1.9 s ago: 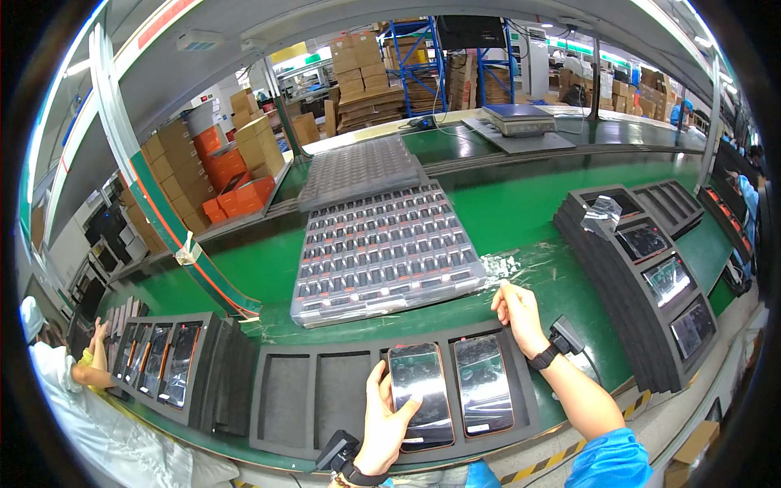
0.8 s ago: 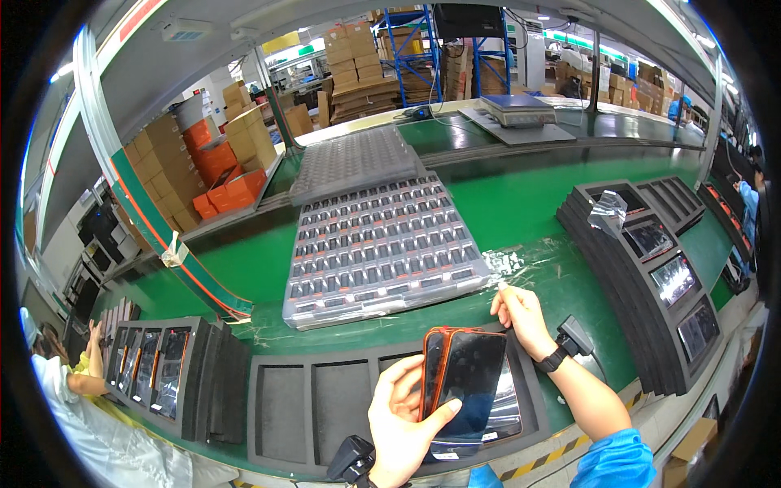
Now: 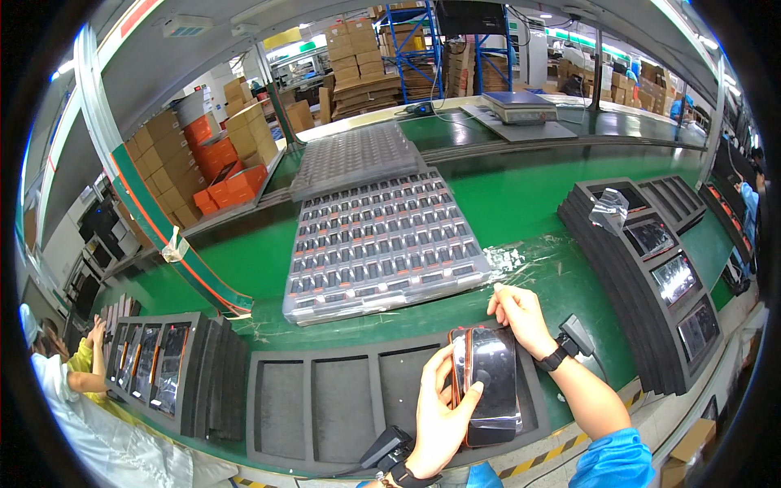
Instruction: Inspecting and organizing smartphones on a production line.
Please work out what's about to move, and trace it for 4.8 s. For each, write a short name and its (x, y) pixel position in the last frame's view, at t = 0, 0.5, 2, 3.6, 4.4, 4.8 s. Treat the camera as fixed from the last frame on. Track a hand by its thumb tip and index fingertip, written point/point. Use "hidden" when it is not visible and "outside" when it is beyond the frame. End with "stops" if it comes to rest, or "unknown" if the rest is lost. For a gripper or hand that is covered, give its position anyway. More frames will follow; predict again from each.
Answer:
stack of orange-edged smartphones: (488, 384) (493, 384) (496, 384) (498, 386) (499, 381) (511, 379)
left hand: (483, 387)/(450, 349) (494, 387)/(463, 353) (506, 394)/(485, 355) (501, 393)/(448, 347) (515, 395)/(481, 357) (467, 366)/(475, 346)
right hand: (498, 286)/(492, 313) (492, 291)/(487, 317) (489, 297)/(487, 319) (481, 308)/(481, 322) (485, 313)/(482, 333) (491, 298)/(486, 333)

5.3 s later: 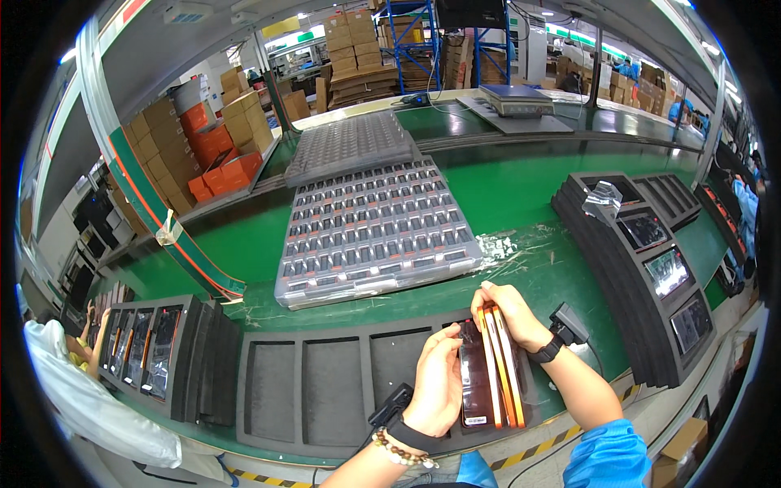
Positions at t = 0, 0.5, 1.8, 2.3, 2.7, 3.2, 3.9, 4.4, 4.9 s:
stack of orange-edged smartphones: (502, 364) (502, 361) (481, 361) (479, 370) (450, 363) (442, 367) (436, 369) (385, 352) (403, 376)
left hand: (453, 337)/(457, 327) (469, 344)/(466, 333) (510, 379)/(458, 342) (481, 383)/(448, 348) (431, 362)/(391, 319) (438, 355)/(389, 327) (435, 356)/(412, 333) (385, 340)/(376, 321) (403, 392)/(376, 378)

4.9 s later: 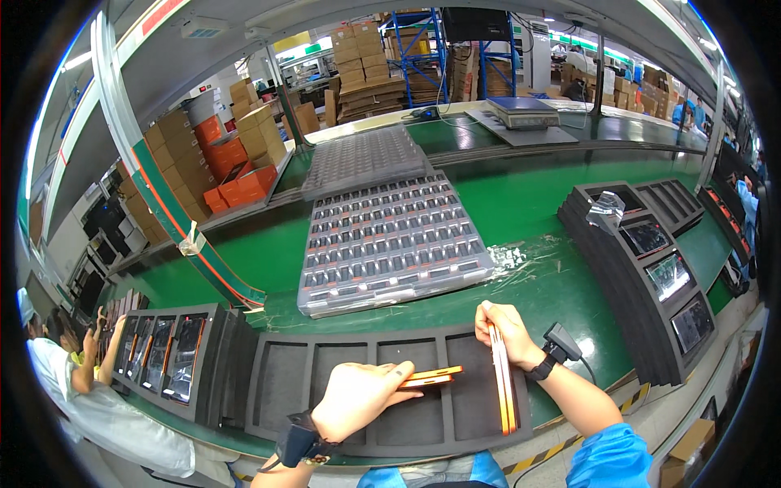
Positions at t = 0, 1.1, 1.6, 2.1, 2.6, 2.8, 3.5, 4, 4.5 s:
stack of orange-edged smartphones: (421, 378) (423, 349) (445, 330) (446, 339) (439, 345) (441, 349) (416, 370) stops
left hand: (421, 393)/(396, 380) (387, 327)/(404, 323) (423, 353)/(421, 336) (439, 363)/(429, 338) (430, 372)/(435, 339) (429, 373)/(437, 338) (427, 381)/(426, 352) stops
right hand: (487, 301)/(485, 329) (504, 300)/(481, 317) (491, 298)/(483, 301) (482, 303)/(473, 295) (492, 278)/(487, 275) (413, 218)/(414, 223) (389, 226)/(410, 215) (386, 219)/(396, 216) (376, 232)/(392, 223)

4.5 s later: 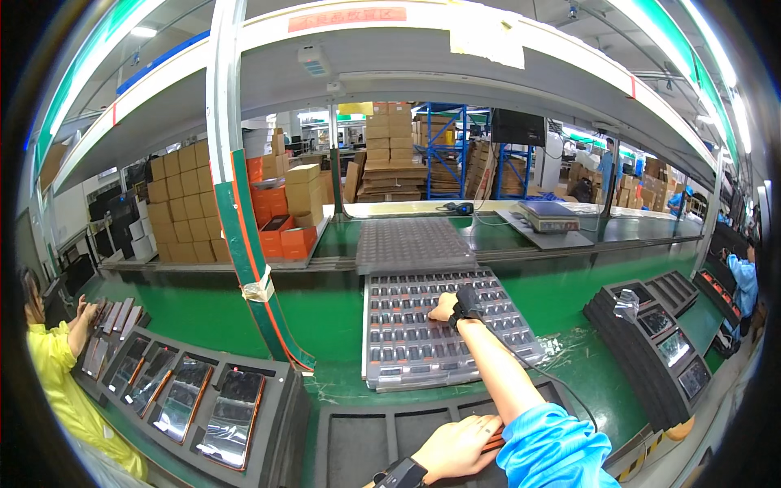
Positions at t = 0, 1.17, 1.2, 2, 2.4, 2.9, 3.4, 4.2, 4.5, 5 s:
stack of orange-edged smartphones: (492, 439) (494, 437) (494, 438) (492, 436) (492, 437) (499, 430) (505, 423) (494, 432) (491, 433) (506, 416)
small black and orange part: hidden hidden hidden hidden hidden hidden (474, 369) (482, 426) (478, 420) (490, 403)
left hand: (502, 448)/(500, 424) (503, 445)/(497, 425) (503, 445)/(497, 425) (501, 443)/(496, 420) (501, 443)/(495, 427) (501, 442)/(501, 412) (499, 438)/(497, 408) (489, 429)/(486, 418) (484, 429)/(481, 423) (487, 419)/(487, 408)
right hand: (427, 316)/(440, 309) (420, 317)/(430, 311) (419, 317)/(430, 312) (406, 316)/(415, 316) (411, 319)/(420, 313) (407, 305)/(419, 309) (474, 379)/(477, 377) (494, 428)/(489, 418) (490, 425)/(484, 414) (471, 328)/(463, 340)

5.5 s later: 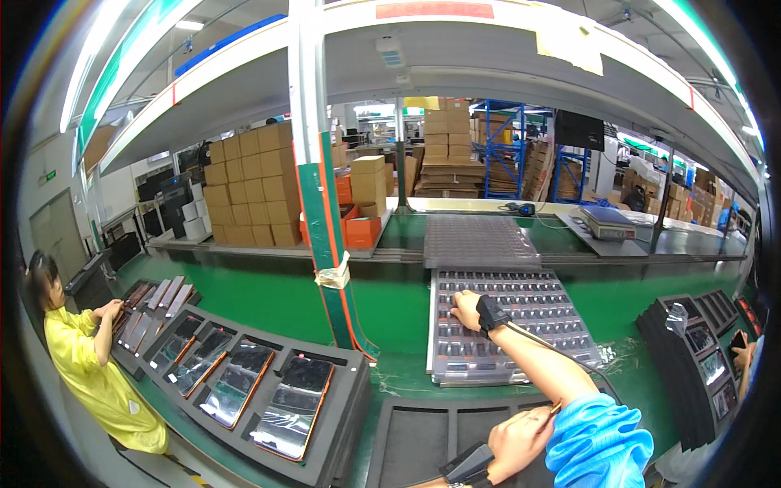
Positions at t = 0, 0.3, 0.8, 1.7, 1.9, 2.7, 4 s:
stack of orange-edged smartphones: (552, 418) (560, 415) (564, 416) (565, 423) stops
small black and orange part: hidden hidden (557, 340) (583, 398) (582, 400) (594, 389) hidden
left hand: (556, 417)/(554, 408) (557, 415)/(554, 407) (547, 421)/(549, 407) (533, 428)/(544, 421) stops
right hand: (457, 310)/(462, 303) (469, 299)/(472, 295) (559, 343)/(558, 339) (586, 400)/(586, 391) (589, 395)/(588, 390) (597, 386)/(602, 382) (587, 398)/(583, 402)

